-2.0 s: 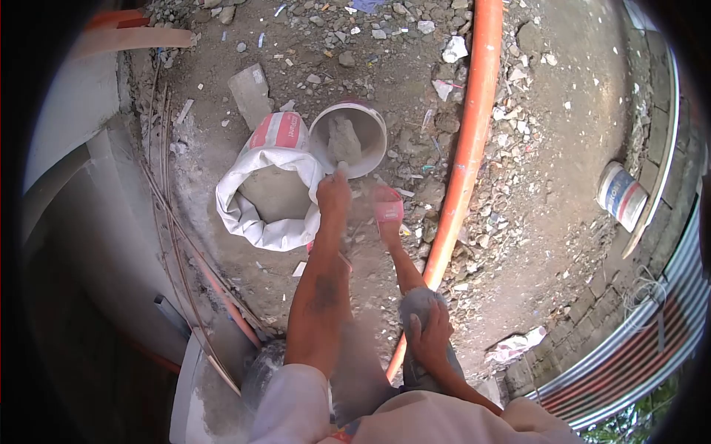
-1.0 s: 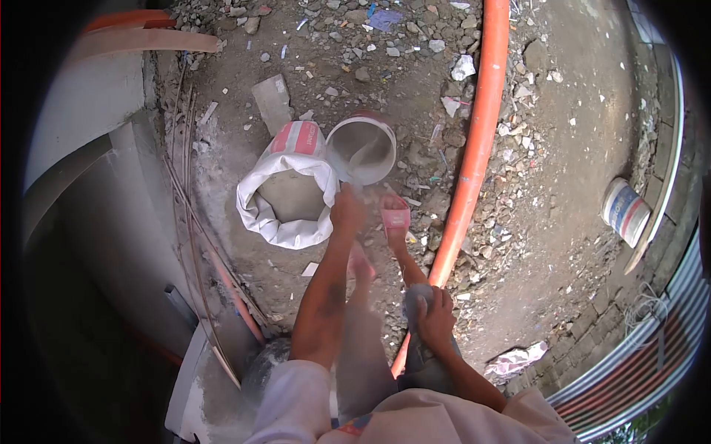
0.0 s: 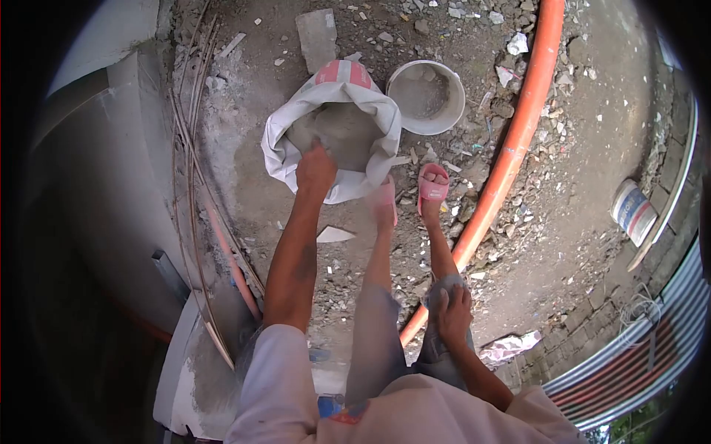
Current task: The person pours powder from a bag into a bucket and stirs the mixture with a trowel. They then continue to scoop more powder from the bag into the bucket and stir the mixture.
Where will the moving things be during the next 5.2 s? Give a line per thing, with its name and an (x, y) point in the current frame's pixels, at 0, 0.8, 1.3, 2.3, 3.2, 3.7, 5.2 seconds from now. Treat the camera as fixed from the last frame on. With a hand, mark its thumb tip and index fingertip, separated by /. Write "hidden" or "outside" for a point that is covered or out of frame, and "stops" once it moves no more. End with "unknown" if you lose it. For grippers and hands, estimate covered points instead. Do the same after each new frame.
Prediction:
metal trowel with blue handle: (317, 137) (341, 137) (348, 129) (374, 150) (430, 104) (429, 104) (333, 143)
left hand: (325, 156)/(316, 147) (341, 140)/(330, 141) (341, 140)/(337, 147) (358, 181)/(359, 192) (432, 118)/(422, 130) (431, 117)/(418, 125) (332, 169)/(327, 171)
right hand: (445, 292)/(455, 286) (438, 284)/(455, 275) (438, 275)/(456, 266) (454, 292)/(471, 284) (483, 279)/(496, 270) (491, 275)/(500, 266) (453, 285)/(471, 275)

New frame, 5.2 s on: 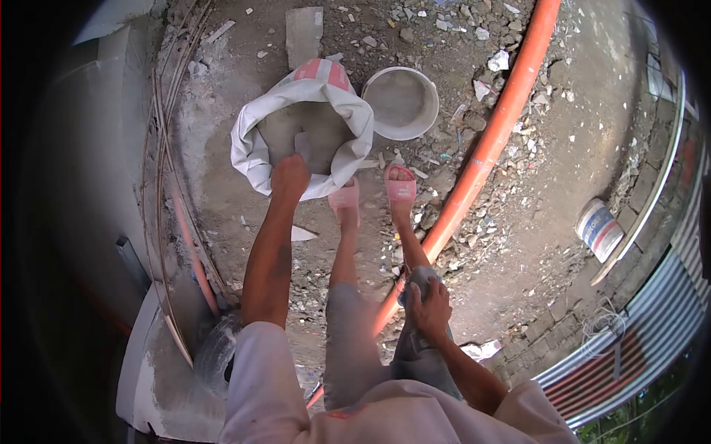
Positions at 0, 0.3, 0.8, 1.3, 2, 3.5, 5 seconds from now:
metal trowel with blue handle: (303, 140) (322, 148) (330, 136) (308, 147) (391, 126) (394, 101) (296, 146)
left hand: (300, 165)/(295, 167) (325, 150)/(313, 158) (324, 147)/(318, 151) (293, 172)/(291, 173) (372, 155)/(366, 164) (407, 125)/(395, 115) (293, 172)/(289, 171)
right hand: (413, 288)/(431, 279) (414, 283)/(431, 276) (412, 281)/(430, 273) (409, 284)/(428, 276) (432, 283)/(447, 276) (452, 276)/(460, 272) (413, 282)/(429, 277)

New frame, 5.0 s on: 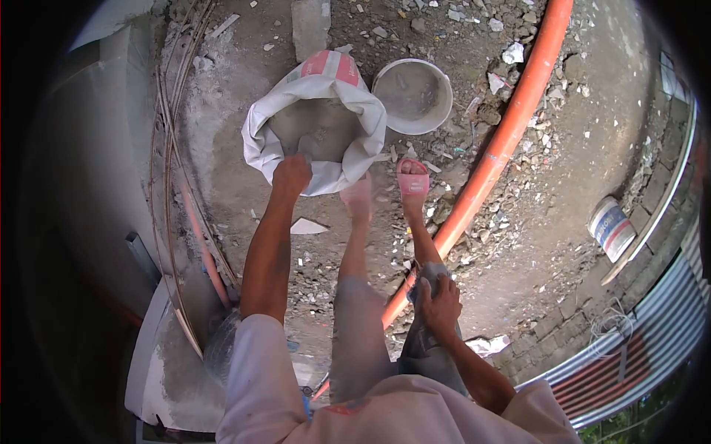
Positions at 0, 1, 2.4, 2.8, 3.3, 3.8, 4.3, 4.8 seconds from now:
metal trowel with blue handle: (306, 141) (342, 138) (423, 105) (420, 96) (433, 82) (407, 120) (274, 154) (297, 135)
left hand: (303, 167)/(298, 166) (330, 150)/(330, 163) (414, 115)/(411, 133) (424, 107)/(417, 120) (427, 108)/(421, 98) (409, 169)/(393, 159) (295, 174)/(284, 169) (310, 165)/(296, 160)
right hand: (424, 282)/(441, 276) (421, 278)/(439, 272) (451, 287)/(461, 282) (460, 285)/(469, 281) (460, 284)/(468, 280) (450, 283)/(459, 278) (433, 287)/(448, 281) (430, 281)/(445, 277)

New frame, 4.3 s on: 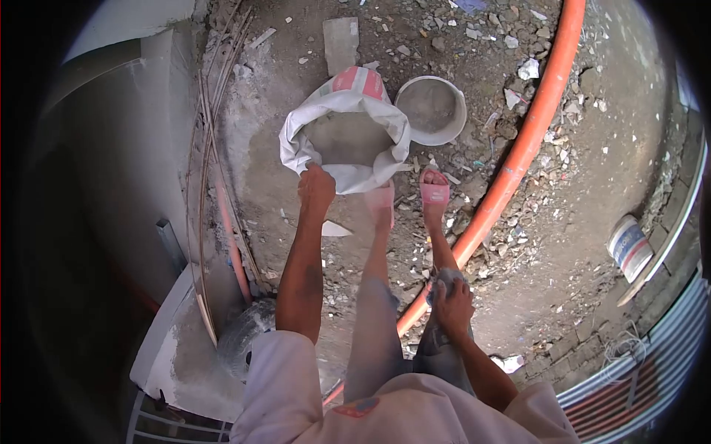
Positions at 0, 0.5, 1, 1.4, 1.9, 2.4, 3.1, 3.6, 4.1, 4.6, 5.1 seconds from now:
metal trowel with blue handle: (306, 155) (327, 141) (351, 143) (365, 130) (359, 135) (341, 151) (426, 124) (450, 116) (442, 99) (435, 114) (378, 138)
left hand: (324, 174)/(314, 169) (337, 168)/(325, 163) (352, 151)/(342, 156) (365, 134)/(359, 139) (356, 141)/(354, 149) (331, 178)/(328, 186) (407, 148)/(398, 159) (441, 126)/(435, 137) (439, 123)/(433, 116) (423, 149)/(414, 135) (382, 181)/(366, 174)
right hand: (441, 285)/(456, 281) (438, 278)/(453, 277) (449, 263)/(460, 261) (453, 259)/(465, 259) unknown

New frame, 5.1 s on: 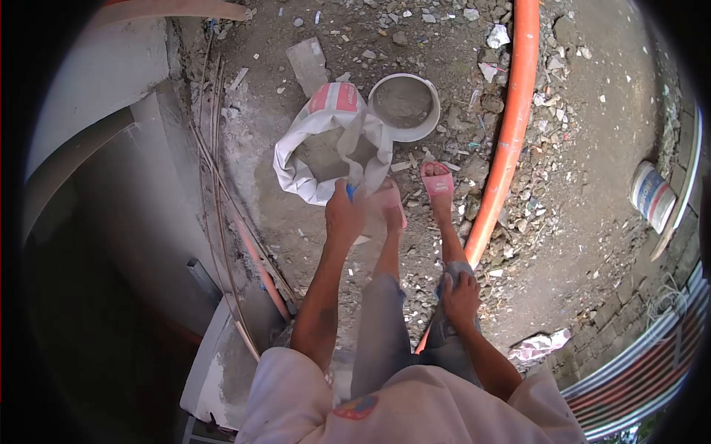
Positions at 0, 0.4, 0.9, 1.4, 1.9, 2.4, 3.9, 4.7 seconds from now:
metal trowel with blue handle: (351, 150) (294, 162) (318, 154) (329, 162) (352, 149) (344, 156) (414, 110) (402, 102)
left hand: (363, 189)/(348, 185) (306, 180)/(299, 175) (321, 177)/(316, 173) (331, 165)/(326, 174) (352, 151)/(353, 162) (338, 174)/(342, 183) (403, 119)/(421, 128) (412, 131)/(407, 130)
right hand: (447, 277)/(461, 274) (437, 278)/(449, 275) (439, 278)/(456, 274) (440, 269)/(455, 266) (441, 260)/(461, 255) (434, 261)/(455, 254) (468, 269)/(482, 260) (475, 261)/(484, 258)

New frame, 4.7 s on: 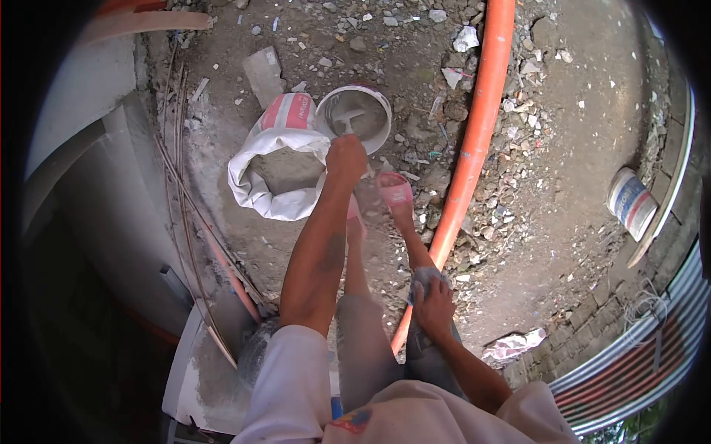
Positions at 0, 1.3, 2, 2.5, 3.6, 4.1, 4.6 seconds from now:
metal trowel with blue handle: (347, 119) (343, 140) (266, 203) (284, 179) (303, 165) (278, 182) (299, 190)
left hand: (356, 150)/(352, 149) (356, 181)/(348, 175) (275, 234)/(269, 229) (292, 197)/(287, 199) (296, 175)/(300, 179) (273, 208)/(279, 212) (289, 220)/(297, 223)
right hand: (420, 284)/(432, 279) (416, 281)/(428, 276) (389, 291)/(407, 283) (376, 285)/(396, 279) (371, 279)/(391, 272) (371, 288)/(391, 281) (389, 293)/(409, 285)

